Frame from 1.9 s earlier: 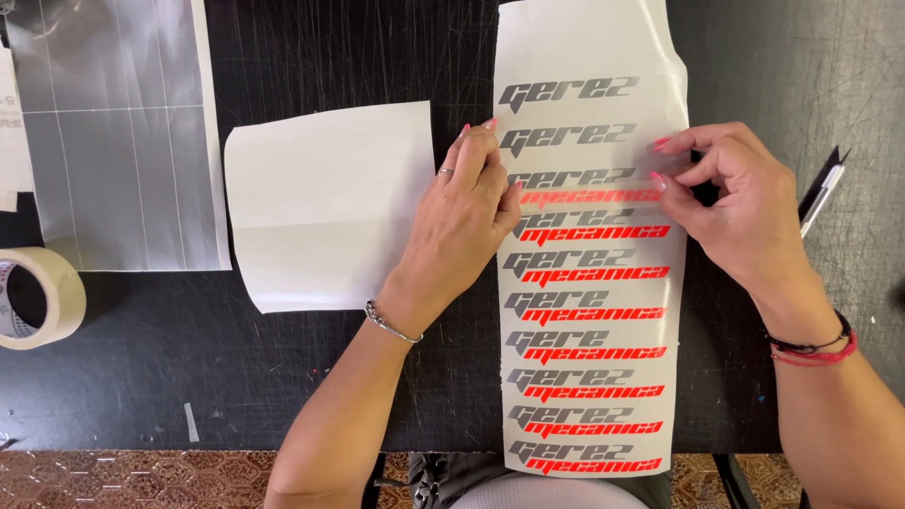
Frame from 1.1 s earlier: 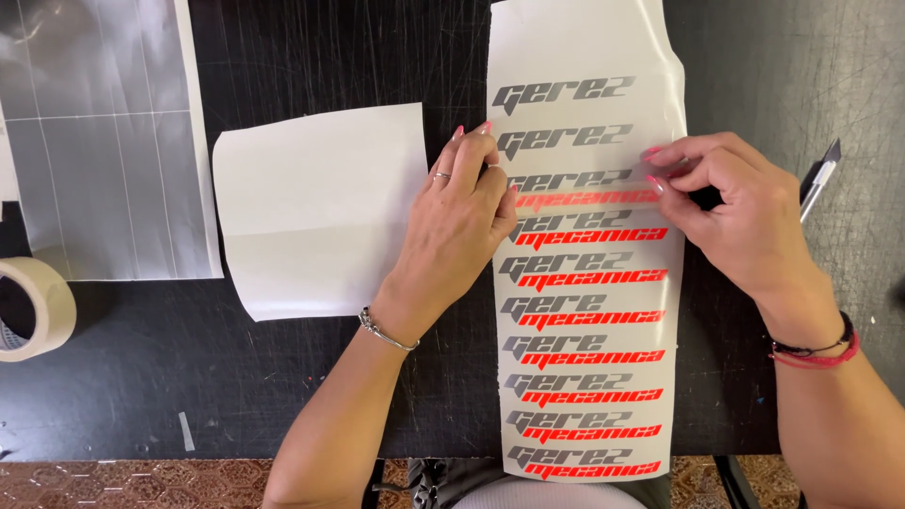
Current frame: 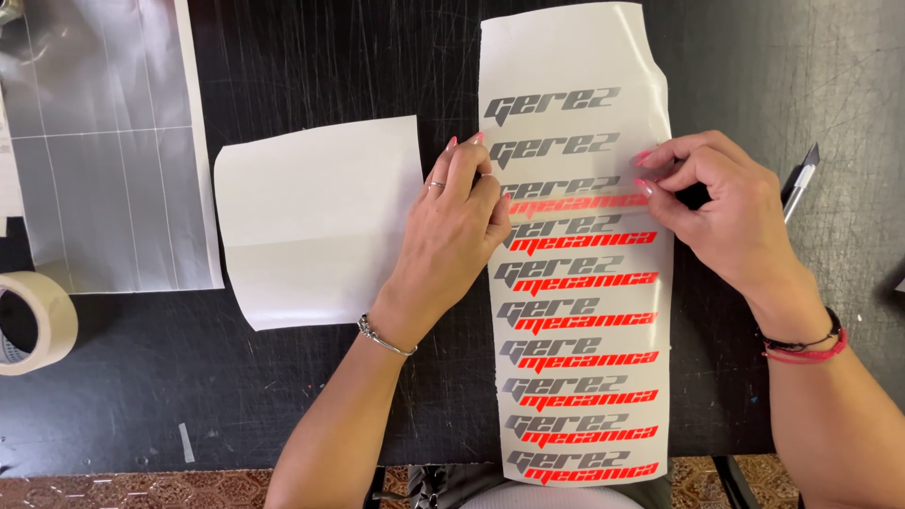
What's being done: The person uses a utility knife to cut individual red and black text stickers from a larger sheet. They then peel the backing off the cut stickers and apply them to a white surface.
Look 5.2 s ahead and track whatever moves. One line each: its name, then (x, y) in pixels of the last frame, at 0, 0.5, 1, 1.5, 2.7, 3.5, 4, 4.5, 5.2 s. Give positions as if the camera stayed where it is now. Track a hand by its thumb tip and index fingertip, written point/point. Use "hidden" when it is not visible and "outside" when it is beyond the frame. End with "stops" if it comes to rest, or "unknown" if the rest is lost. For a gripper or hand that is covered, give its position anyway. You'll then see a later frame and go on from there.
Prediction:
right hand: (646, 186)/(666, 201) (646, 188)/(669, 202) (646, 188)/(673, 201) (644, 203)/(667, 210) (643, 198)/(667, 194) (652, 197)/(650, 167) stops

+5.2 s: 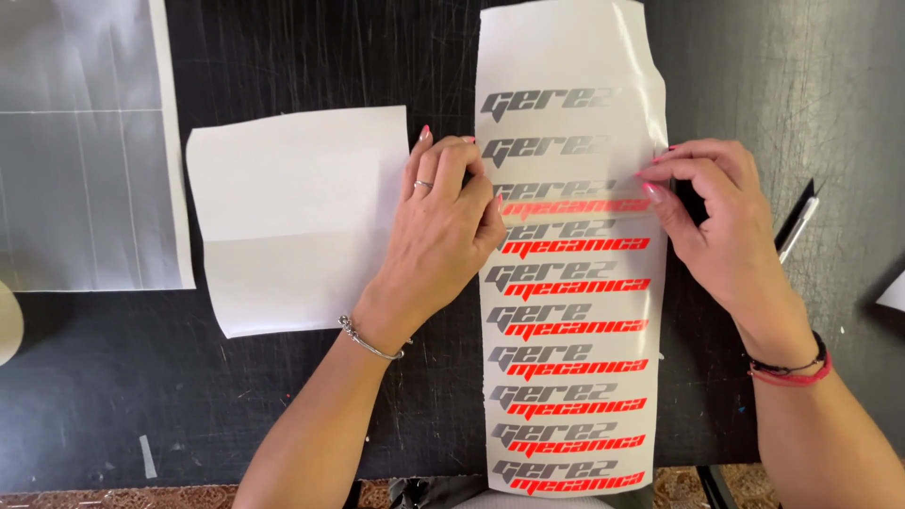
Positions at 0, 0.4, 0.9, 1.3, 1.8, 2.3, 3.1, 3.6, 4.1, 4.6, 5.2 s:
transfer tape strip with red mecanica lettering: (574, 206) (574, 209) (574, 210) (574, 210) (573, 211) (572, 211) (571, 210) (571, 215) (571, 220) (578, 222) (581, 223)
left hand: (487, 190)/(481, 199) (486, 197)/(474, 219) (485, 198)/(477, 226) (488, 196)/(475, 220) (483, 201)/(472, 209) (483, 199)/(471, 214) (483, 199)/(474, 210) (494, 219)/(480, 187) (499, 217)/(484, 203) (498, 217)/(487, 208) (490, 215)/(484, 221)
right hand: (654, 189)/(647, 173) (651, 193)/(637, 177) (652, 192)/(637, 168) (650, 193)/(636, 166) (649, 194)/(636, 167) (649, 193)/(638, 165) (719, 191)/(669, 169) (528, 256)/(532, 240) (669, 252)/(621, 224) (541, 262)/(514, 244) (515, 274)/(538, 285)

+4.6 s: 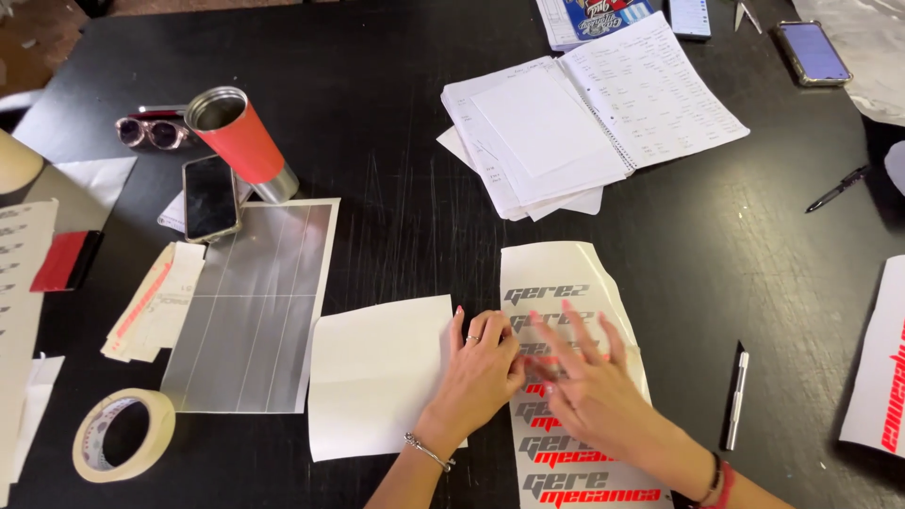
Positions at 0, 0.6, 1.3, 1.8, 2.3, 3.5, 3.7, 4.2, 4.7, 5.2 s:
left hand: (517, 357)/(509, 353) (512, 354)/(508, 362) (513, 355)/(514, 352) (521, 359)/(512, 346) (518, 358)/(512, 343) (513, 350)/(507, 341) (512, 352)/(508, 347) (521, 365)/(518, 373) (521, 377)/(523, 362) (519, 386)/(529, 349)
right hand: (550, 388)/(531, 380) (533, 399)/(552, 413) (521, 400)/(530, 392) (542, 397)/(554, 407) (624, 394)/(602, 369) (623, 372)/(607, 355) (639, 380)/(623, 358) (592, 364)/(593, 359) (530, 359)/(542, 373) (532, 356)/(552, 375)

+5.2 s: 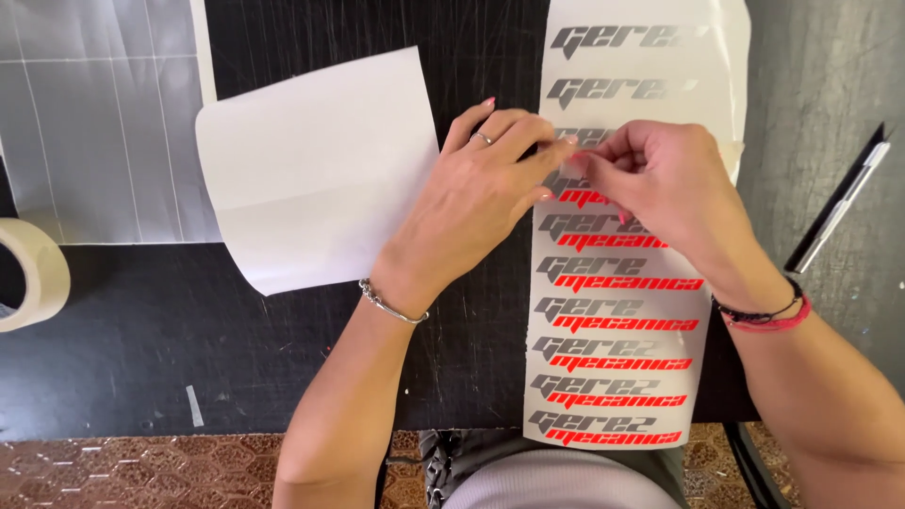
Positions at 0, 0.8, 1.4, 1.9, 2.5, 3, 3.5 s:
long white sheet with grey and red logos: (633, 201) (633, 201) (633, 201) (633, 201) (646, 204) (641, 195) (642, 219)
transfer tape strip with red mecanica lettering: (643, 160) (646, 162) (651, 159) (651, 161) (642, 145) (626, 138) (666, 163)
blank white backing paper: (320, 171) (320, 171) (320, 171) (320, 171) (320, 171) (320, 171) (403, 38)
left hand: (543, 199)/(567, 148) (564, 223)/(563, 157) (586, 247)/(592, 138) (578, 234)/(572, 153) (561, 218)/(566, 149) (545, 244)/(568, 147) (395, 24)/outside
right hand: (569, 157)/(596, 186) (570, 164)/(609, 189) (581, 170)/(608, 188) (584, 168)/(613, 192) (604, 183)/(599, 188) (586, 187)/(596, 189) (614, 206)/(603, 196)

